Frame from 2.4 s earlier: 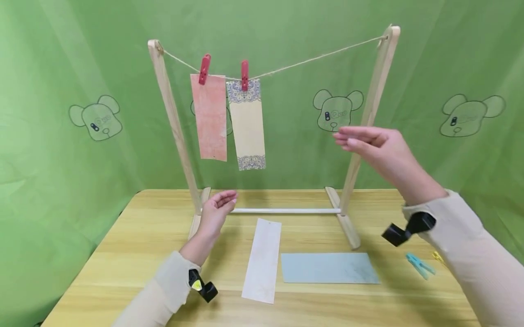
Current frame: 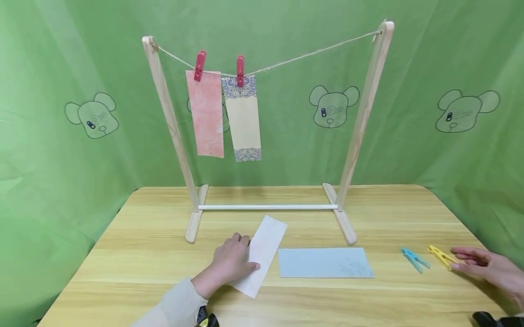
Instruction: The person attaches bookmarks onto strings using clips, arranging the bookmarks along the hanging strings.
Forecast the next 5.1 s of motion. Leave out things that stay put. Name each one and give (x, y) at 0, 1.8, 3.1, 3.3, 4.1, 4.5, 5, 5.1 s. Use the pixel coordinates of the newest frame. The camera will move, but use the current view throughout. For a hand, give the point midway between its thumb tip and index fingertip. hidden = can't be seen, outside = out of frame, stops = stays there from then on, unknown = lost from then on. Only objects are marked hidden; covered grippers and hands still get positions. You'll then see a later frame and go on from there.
white bookmark: (260, 255) (253, 253) (272, 207) (272, 198) (280, 167) (282, 158) (281, 143) (281, 143)
yellow clothespin: (443, 257) hidden (359, 184) (348, 173) (322, 120) (312, 90) (293, 62) (292, 60)
left hand: (266, 252) (255, 250) (271, 213) (272, 206) (281, 179) (283, 171) (282, 157) (282, 157)

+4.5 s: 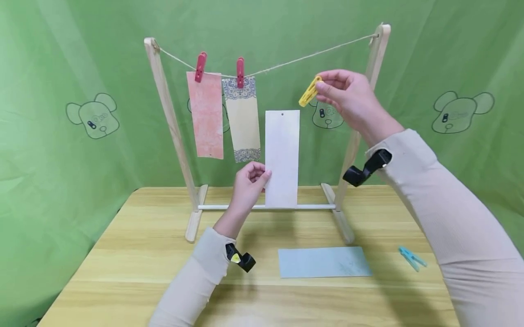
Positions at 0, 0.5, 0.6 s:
white bookmark: (282, 158) (280, 144) (281, 143)
yellow clothespin: (310, 91) (293, 64) (291, 62)
left hand: (282, 170) (282, 157) (281, 157)
right hand: (327, 84) (311, 57) (309, 54)

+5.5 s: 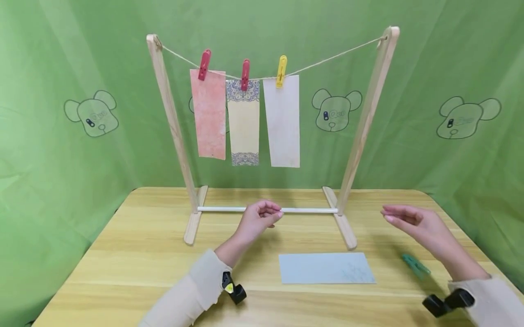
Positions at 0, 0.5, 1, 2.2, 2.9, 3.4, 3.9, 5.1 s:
light blue bookmark: (327, 268) (327, 268) (327, 268) (327, 267) (323, 269) (321, 273) (311, 250) (308, 177)
teal clothespin: (415, 265) (415, 265) (415, 265) (415, 266) (407, 247) (391, 234) (378, 203) (354, 132)
left hand: (294, 211) (309, 236) (315, 249) (310, 264) (308, 261) (305, 258) (295, 245) (296, 198)
right hand: (396, 211) (415, 237) (422, 255) (435, 273) (427, 251) (406, 227) (392, 198) (371, 125)

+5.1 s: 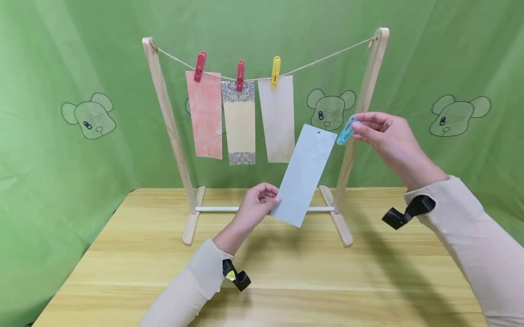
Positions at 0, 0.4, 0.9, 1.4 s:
light blue bookmark: (304, 175) (305, 156) (303, 145) (311, 142)
teal clothespin: (347, 131) (335, 101) (335, 66) (332, 42)
left hand: (292, 196) (295, 182) (298, 172) (303, 169)
right hand: (364, 124) (352, 94) (353, 56) (351, 33)

